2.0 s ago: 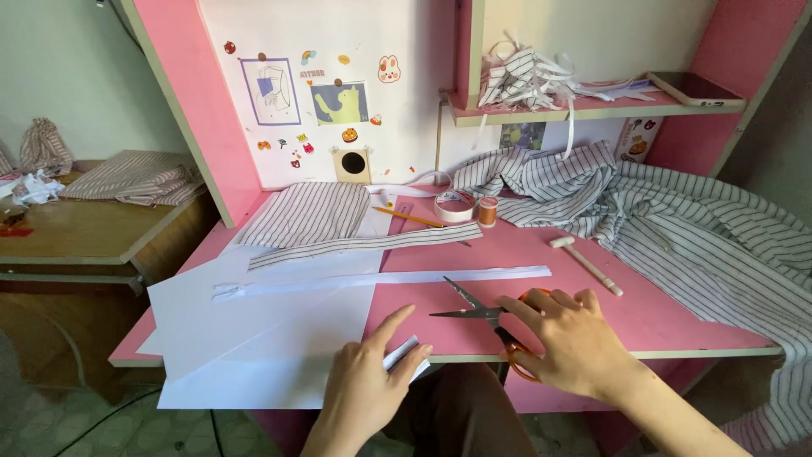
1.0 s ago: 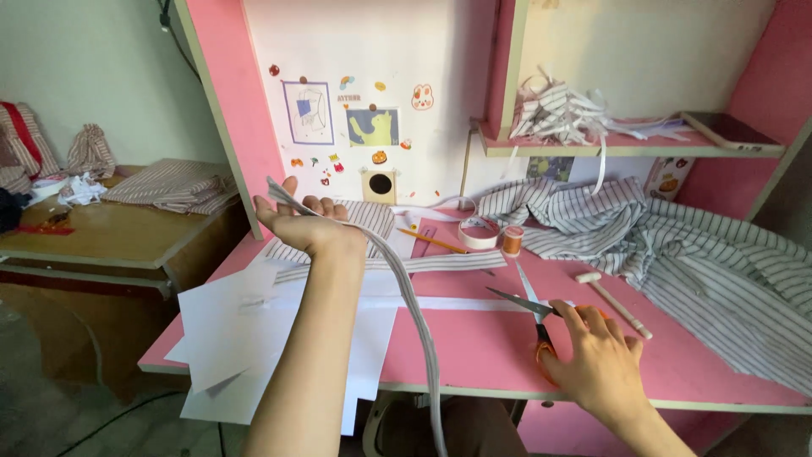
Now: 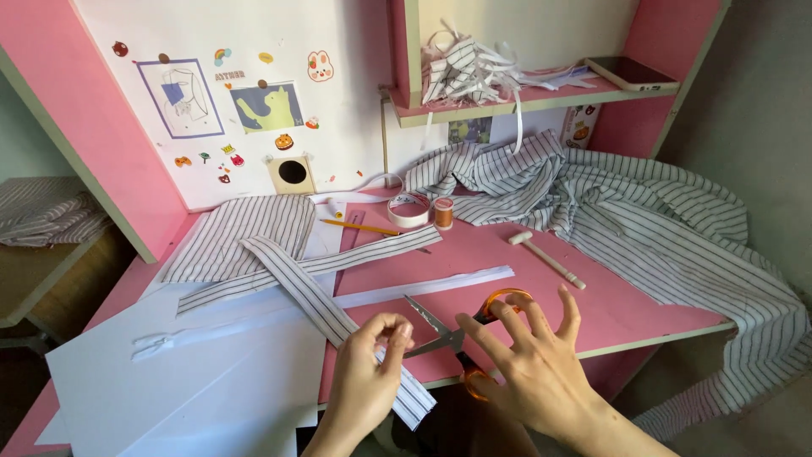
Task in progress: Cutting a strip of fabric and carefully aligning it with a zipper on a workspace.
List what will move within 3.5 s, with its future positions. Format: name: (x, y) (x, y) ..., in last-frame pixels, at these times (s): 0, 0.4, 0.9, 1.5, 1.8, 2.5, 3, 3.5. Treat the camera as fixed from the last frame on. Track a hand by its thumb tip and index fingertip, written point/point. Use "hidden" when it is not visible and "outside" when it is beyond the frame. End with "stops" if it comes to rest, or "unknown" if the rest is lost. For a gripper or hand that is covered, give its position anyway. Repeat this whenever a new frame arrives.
orange-handled scissors: (459, 340) (467, 346) (465, 349) (467, 349) (538, 289) (588, 262) stops
left hand: (402, 329)/(410, 338) (445, 338)/(445, 337) (438, 341)/(439, 333) (422, 335)/(425, 356) (373, 334)/(381, 332) (388, 388)/(402, 381) (424, 407)/(418, 396) (420, 429)/(430, 423)
right hand: (466, 378)/(462, 319) (479, 375)/(467, 323) (475, 377)/(468, 329) (482, 378)/(476, 333) (534, 328)/(543, 274) (451, 363)/(440, 352) (437, 395)/(417, 406) (432, 412)/(420, 409)

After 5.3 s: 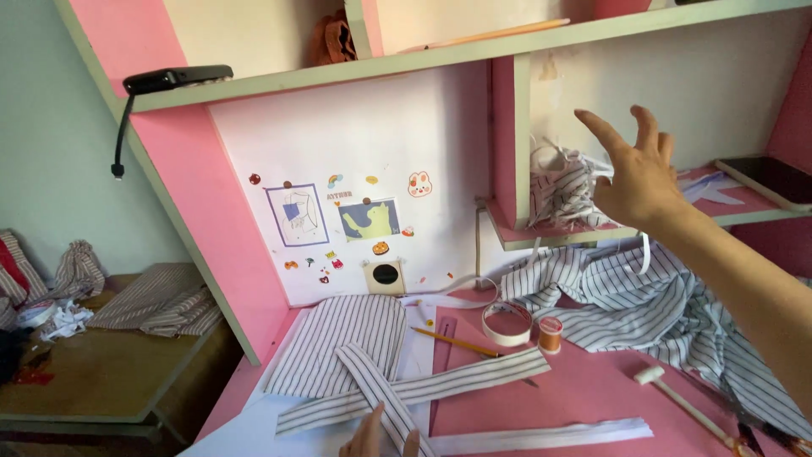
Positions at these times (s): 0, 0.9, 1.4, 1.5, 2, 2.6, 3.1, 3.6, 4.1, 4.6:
striped fabric strip: (403, 432) (656, 392) outside outside outside outside outside outside outside outside
left hand: (413, 430)/(380, 405) (539, 397)/(577, 402) outside outside outside (368, 456)/(367, 440) outside outside outside outside
right hand: (614, 188)/(580, 114) (679, 357)/(661, 363) (635, 418)/(641, 374) (631, 412)/(651, 361) (721, 412)/(726, 383) outside outside outside outside outside

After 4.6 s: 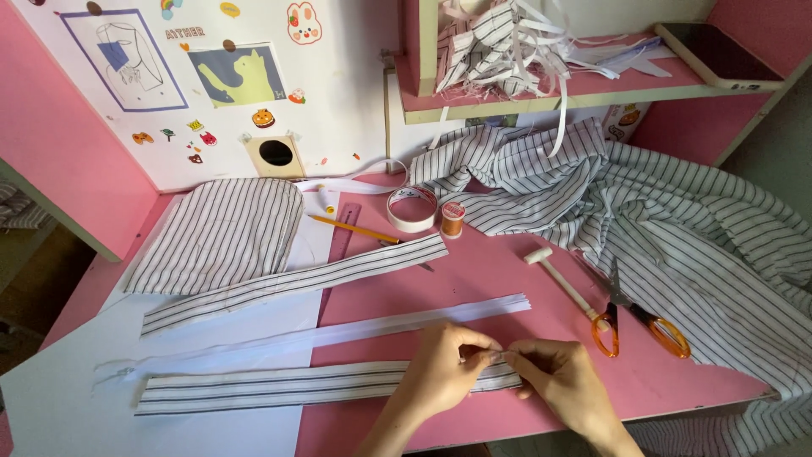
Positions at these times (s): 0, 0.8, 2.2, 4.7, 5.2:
thin white tape backing strip: hidden (497, 353) (481, 360) (467, 330) outside
left hand: (499, 355)/(504, 355) (493, 350)/(499, 360) (499, 355)/(501, 351) (440, 379)/(456, 345) unknown
right hand: (505, 357)/(497, 364) (510, 359)/(501, 354) (510, 360)/(499, 353) (486, 354)/(480, 333) outside

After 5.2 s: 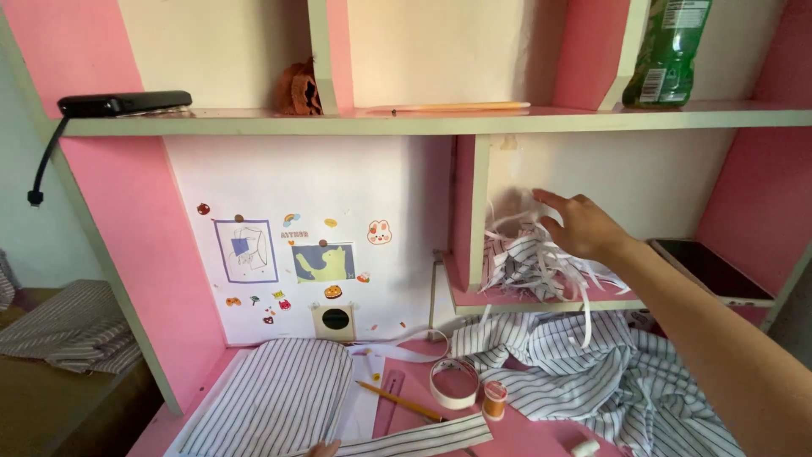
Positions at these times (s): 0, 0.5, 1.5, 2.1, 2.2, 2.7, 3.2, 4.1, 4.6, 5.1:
thin white tape backing strip: (523, 209) (583, 258) (569, 281) stops
right hand: (547, 224)/(536, 198) (566, 253)/(554, 242) outside outside outside outside/(607, 455) outside outside stops

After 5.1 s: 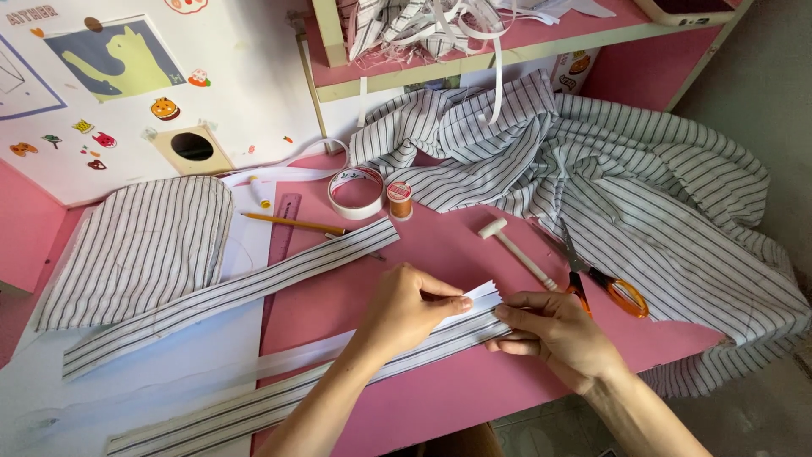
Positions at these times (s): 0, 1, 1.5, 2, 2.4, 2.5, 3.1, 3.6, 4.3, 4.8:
striped fabric strip: (317, 387) (309, 382) (307, 374) (317, 388) (343, 385) stops
white zipper: (282, 362) (279, 359) (281, 354) (277, 361) (277, 370) (279, 369) (347, 360) (351, 367) (302, 369) (293, 371)
left hand: (474, 304)/(469, 298) (471, 311)/(460, 317) (473, 309)/(467, 302) (465, 319)/(457, 313) (436, 320)/(434, 326) (434, 315)/(433, 325) (475, 281)/(473, 290) (460, 302)/(467, 295) outside outside/(78, 443)
right hand: (501, 313)/(488, 311) (499, 316)/(486, 313) (496, 315)/(488, 313) (495, 319)/(487, 322) (444, 411)/(439, 369) (441, 425)/(436, 365) (439, 412)/(433, 367) (518, 289)/(510, 276) (511, 287)/(513, 295) (498, 291)/(506, 296)

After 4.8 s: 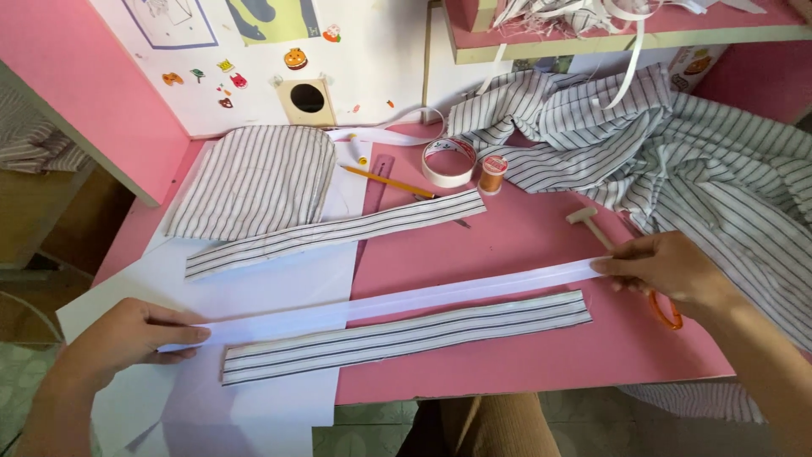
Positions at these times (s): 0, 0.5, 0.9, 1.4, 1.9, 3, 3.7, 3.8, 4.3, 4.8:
white zipper: (387, 303) (390, 298) (383, 314) (382, 316) (380, 315) (367, 319) (361, 314) (361, 314) (374, 315) (391, 309)
left hand: (206, 335)/(209, 325) (209, 326)/(211, 318) (193, 341)/(193, 337) (191, 345)/(193, 335) (198, 343)/(194, 337) (181, 351)/(187, 346) (172, 331)/(167, 327) (188, 309)/(154, 287) (548, 270)/(542, 257) (561, 264)/(560, 268)
right hand: (593, 266)/(598, 273) (599, 266)/(606, 272) (600, 278)/(598, 280) (588, 283)/(592, 287) (585, 282)/(589, 283) (373, 410)/(377, 345) (381, 421)/(370, 334) (397, 409)/(384, 333) (563, 316)/(565, 293) (568, 310)/(570, 292)

